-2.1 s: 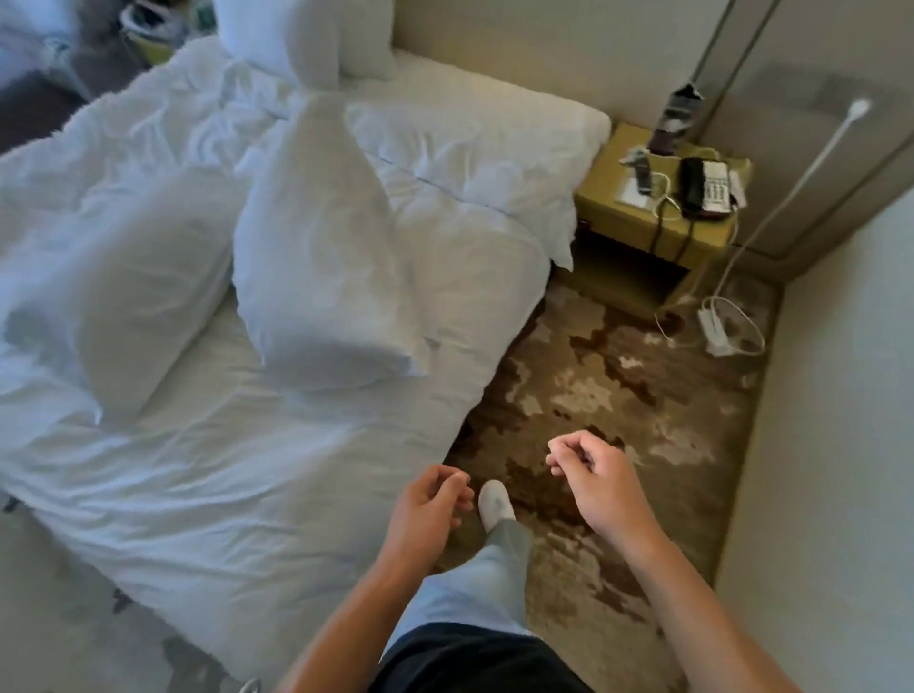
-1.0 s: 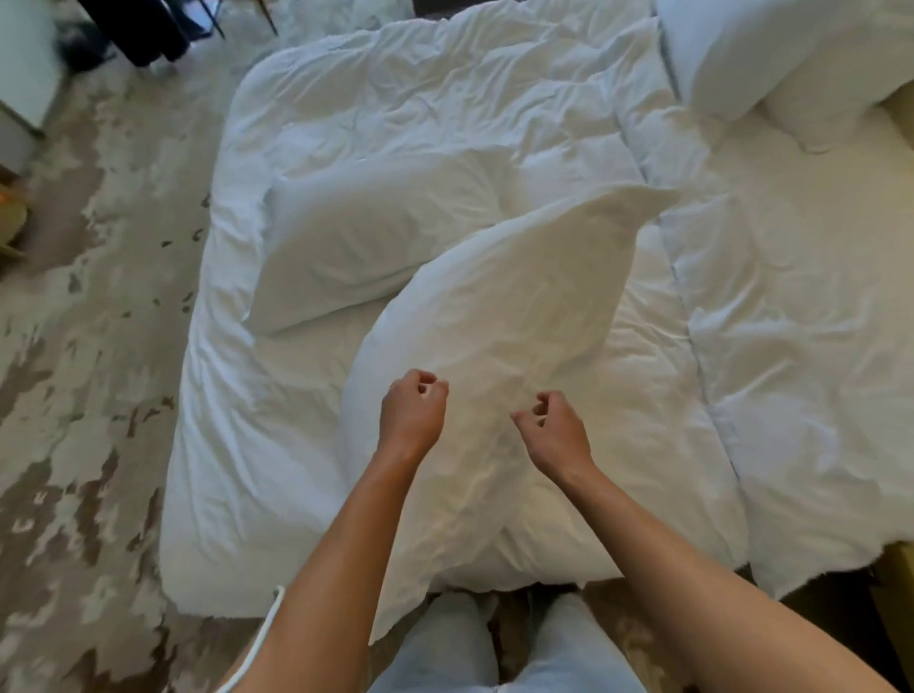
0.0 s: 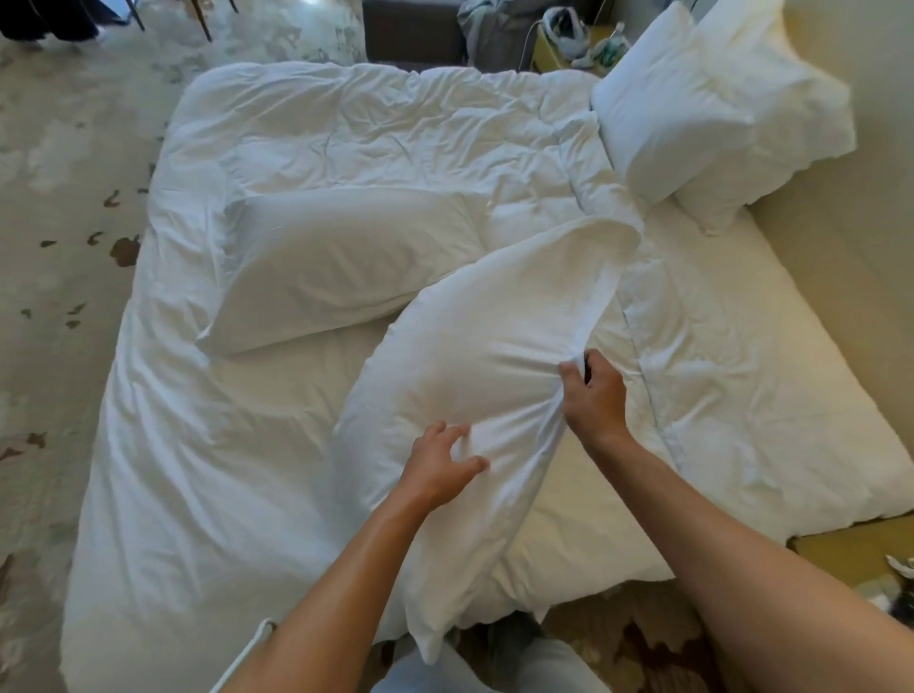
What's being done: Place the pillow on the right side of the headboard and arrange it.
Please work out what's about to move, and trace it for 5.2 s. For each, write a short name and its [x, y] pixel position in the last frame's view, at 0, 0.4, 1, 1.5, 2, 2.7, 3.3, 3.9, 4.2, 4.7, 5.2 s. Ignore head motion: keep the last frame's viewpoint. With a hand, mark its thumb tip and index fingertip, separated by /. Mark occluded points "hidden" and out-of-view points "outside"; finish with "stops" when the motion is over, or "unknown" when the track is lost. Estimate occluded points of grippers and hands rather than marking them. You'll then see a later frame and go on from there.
large white pillow: [478, 400] [575, 413] [722, 460] [719, 477] [713, 453] [706, 438] [689, 441] [692, 436] [689, 429] [685, 438] [700, 432]
left hand: [487, 459]/[466, 425] [638, 458]/[609, 422] [751, 366]/[732, 378] [779, 392]/[765, 407] [751, 345]/[747, 359] [743, 323]/[733, 333] [690, 329]/[677, 333] [675, 327]/[673, 324] [685, 310]/[679, 302] [685, 309]/[676, 321] [702, 289]/[695, 307]
right hand: [568, 361]/[575, 382] [633, 289]/[657, 311] [871, 401]/[886, 413] [898, 459]/[896, 471] [889, 404]/[902, 426] [841, 393]/[849, 399] [847, 405]/[860, 415] [875, 407]/[887, 417] [879, 410]/[894, 419] [874, 416]/[887, 434] [913, 392]/outside

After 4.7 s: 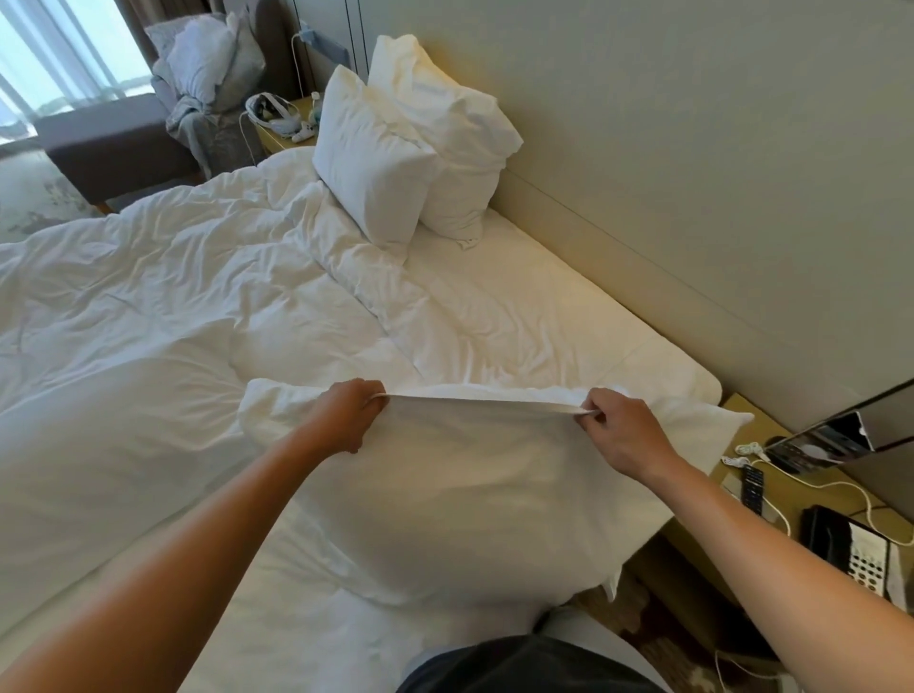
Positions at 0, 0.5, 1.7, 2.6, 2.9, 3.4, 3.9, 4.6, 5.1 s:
large white pillow: [478, 493] [477, 479] [582, 358] [589, 377] [585, 381] [580, 376] [577, 371] [572, 364] [568, 365]
left hand: [378, 398]/[376, 415] [370, 380]/[367, 406] [642, 177]/[634, 200] [589, 205]/[579, 215] [562, 215]/[562, 216] [559, 201]/[553, 203] [563, 187]/[563, 197] [558, 187]/[561, 187] [577, 190]/[572, 204]
right hand: [580, 414]/[593, 429] [586, 386]/[598, 406] [821, 240]/[825, 256] [735, 254]/[742, 264] [731, 248]/[738, 264] [716, 273]/[742, 283] [734, 265]/[740, 274] [699, 230]/[711, 240] [706, 234]/[719, 245]

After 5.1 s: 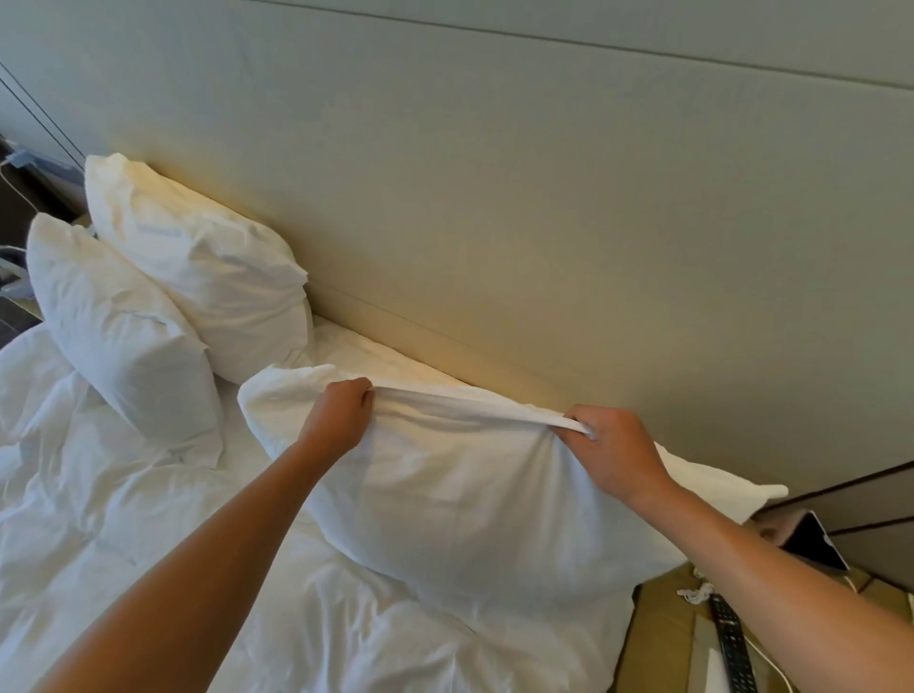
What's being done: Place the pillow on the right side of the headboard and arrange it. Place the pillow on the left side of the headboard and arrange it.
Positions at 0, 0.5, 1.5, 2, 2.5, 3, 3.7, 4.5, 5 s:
large white pillow: [478, 493] [457, 453] [457, 374] [474, 388] [424, 369] stops
left hand: [365, 387]/[369, 404] [304, 311]/[308, 335] [485, 418]/[462, 389] [521, 441]/[493, 420] [458, 557]/[458, 551] outside unknown
right hand: [558, 426]/[582, 446] [520, 370]/[539, 395] [538, 409]/[539, 372] [566, 421]/[561, 386] [547, 531]/[533, 504] outside outside outside outside

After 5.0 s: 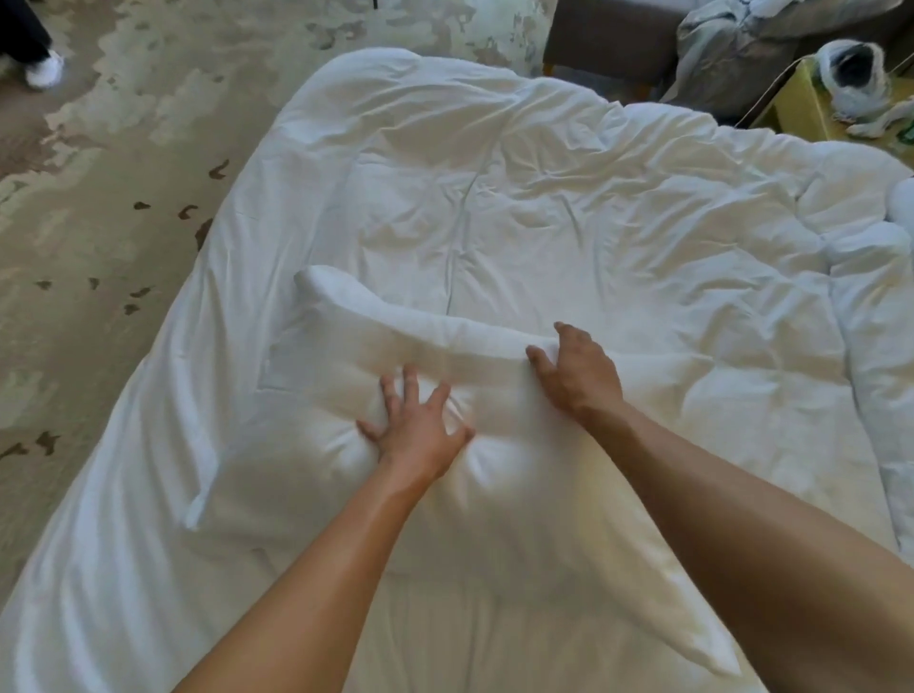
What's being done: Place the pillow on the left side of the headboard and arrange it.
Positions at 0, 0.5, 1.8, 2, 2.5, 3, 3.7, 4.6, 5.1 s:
smaller white pillow: [450, 457] [462, 462] [468, 566] [538, 618] outside outside outside outside outside
left hand: [474, 431]/[448, 383] [513, 405]/[477, 379] [429, 551]/[416, 572] [551, 651]/[530, 672] outside outside outside unknown
right hand: [533, 347]/[560, 327] [523, 450]/[546, 424] outside outside unknown

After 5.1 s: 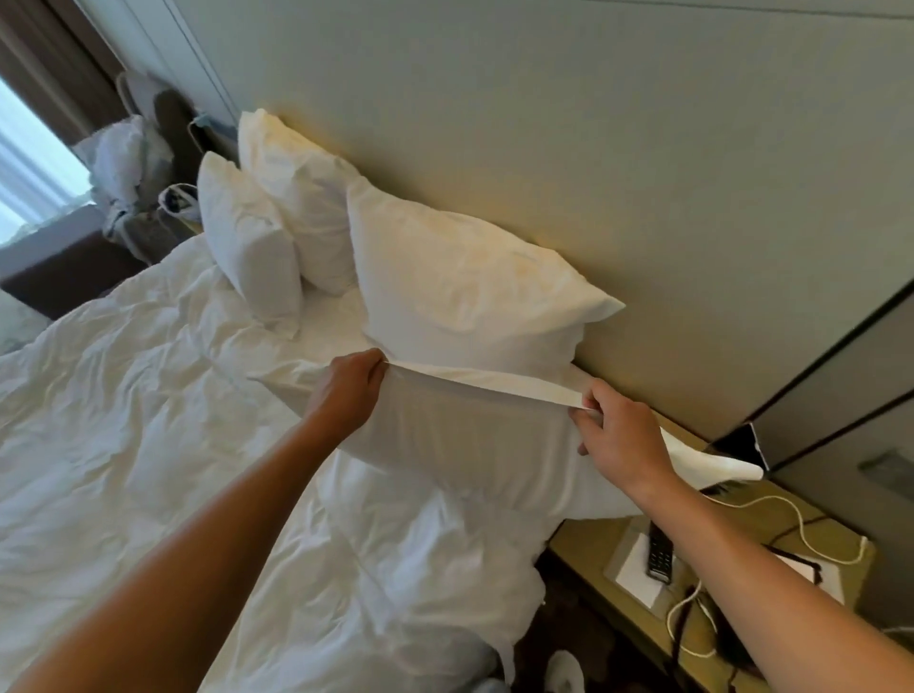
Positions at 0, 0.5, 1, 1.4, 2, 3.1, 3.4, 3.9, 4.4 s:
smaller white pillow: [478, 436] [443, 411] [395, 386] [369, 360] [365, 368] [391, 357] [395, 340] [400, 343] [389, 345]
left hand: [378, 362]/[377, 381] [386, 320]/[388, 333] [341, 301]/[342, 317] [326, 308]/[322, 292] [338, 380]/[332, 350] [391, 368]/[355, 359] [398, 350]/[363, 335] [396, 342]/[356, 340] [385, 351]/[337, 348]
right hand: [572, 407]/[591, 423] [524, 396]/[535, 408] [455, 363]/[466, 375] [422, 335]/[427, 342] [361, 372]/[384, 339] [405, 308]/[406, 311] [410, 288]/[410, 292] [422, 313]/[434, 295] [433, 352]/[432, 341]

